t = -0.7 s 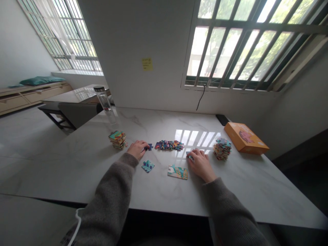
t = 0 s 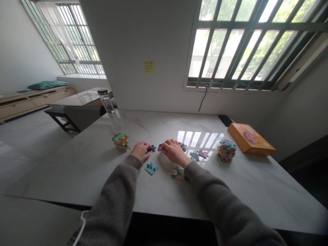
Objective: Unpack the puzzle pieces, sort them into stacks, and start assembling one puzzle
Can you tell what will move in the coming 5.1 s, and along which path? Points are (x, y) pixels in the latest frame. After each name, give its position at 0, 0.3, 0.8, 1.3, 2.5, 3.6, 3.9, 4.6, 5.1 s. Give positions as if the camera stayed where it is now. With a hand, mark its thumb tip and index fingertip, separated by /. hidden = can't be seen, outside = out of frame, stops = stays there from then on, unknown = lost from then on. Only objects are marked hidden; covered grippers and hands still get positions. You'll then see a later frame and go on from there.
dark blue puzzle piece: (151, 148) (151, 148) (158, 153) (163, 157) (165, 159) (165, 158) (165, 158) (164, 157) (159, 154)
purple and red puzzle piece: (161, 147) (161, 148) (166, 163) (165, 166) (165, 168) (165, 168) (165, 168) (163, 165) (158, 162)
blue and teal puzzle piece: hidden hidden (164, 148) (164, 148) (166, 147) (181, 159) (183, 160) (195, 158) (199, 156)
left hand: (150, 152)/(151, 149) (150, 152)/(151, 149) (156, 157)/(158, 154) (160, 162)/(163, 158) (163, 161)/(164, 163) (162, 160)/(164, 163) (163, 162)/(164, 163) (162, 169)/(164, 161) (157, 164)/(159, 157)
right hand: (164, 151)/(163, 149) (163, 151)/(162, 147) (170, 168)/(166, 163) (170, 171)/(163, 166) (173, 151)/(169, 150) (184, 164)/(182, 160) (189, 161)/(186, 160) (198, 162)/(194, 157) (174, 152)/(172, 148)

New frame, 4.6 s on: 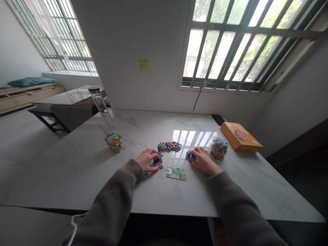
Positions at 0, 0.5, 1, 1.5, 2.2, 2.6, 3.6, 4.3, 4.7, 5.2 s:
green and purple puzzle piece: (161, 147) (161, 145) (161, 144) (166, 145) (170, 153) (171, 156) (182, 165) (183, 165) (181, 167) (181, 168)
left hand: (157, 169)/(159, 160) (152, 163)/(154, 157) (152, 163)/(154, 157) (154, 150)/(155, 146) (170, 150)/(166, 147) (175, 149)/(170, 150) (177, 174)/(181, 172) (178, 177)/(182, 169) (179, 182)/(180, 175) (165, 155)/(167, 151)
right hand: (193, 160)/(189, 155) (169, 151)/(167, 148) (162, 148)/(161, 141) (166, 148)/(166, 142) (174, 158)/(172, 150) (175, 161)/(176, 156) (186, 168)/(184, 165) (188, 174)/(183, 171) (186, 179)/(182, 176) (185, 181)/(183, 179)

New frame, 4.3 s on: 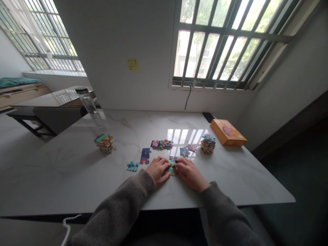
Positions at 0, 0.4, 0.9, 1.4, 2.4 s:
pink and purple puzzle piece: (155, 144) (155, 144) (155, 144) (156, 144) (171, 151)
left hand: (169, 174)/(173, 166) (170, 178)/(172, 171) (157, 153)/(158, 149) (153, 147)/(153, 144) (166, 150)/(168, 148)
right hand: (178, 170)/(174, 167) (176, 175)/(173, 173) (176, 176)/(173, 175) (176, 175)/(173, 173) (174, 152)/(172, 146)

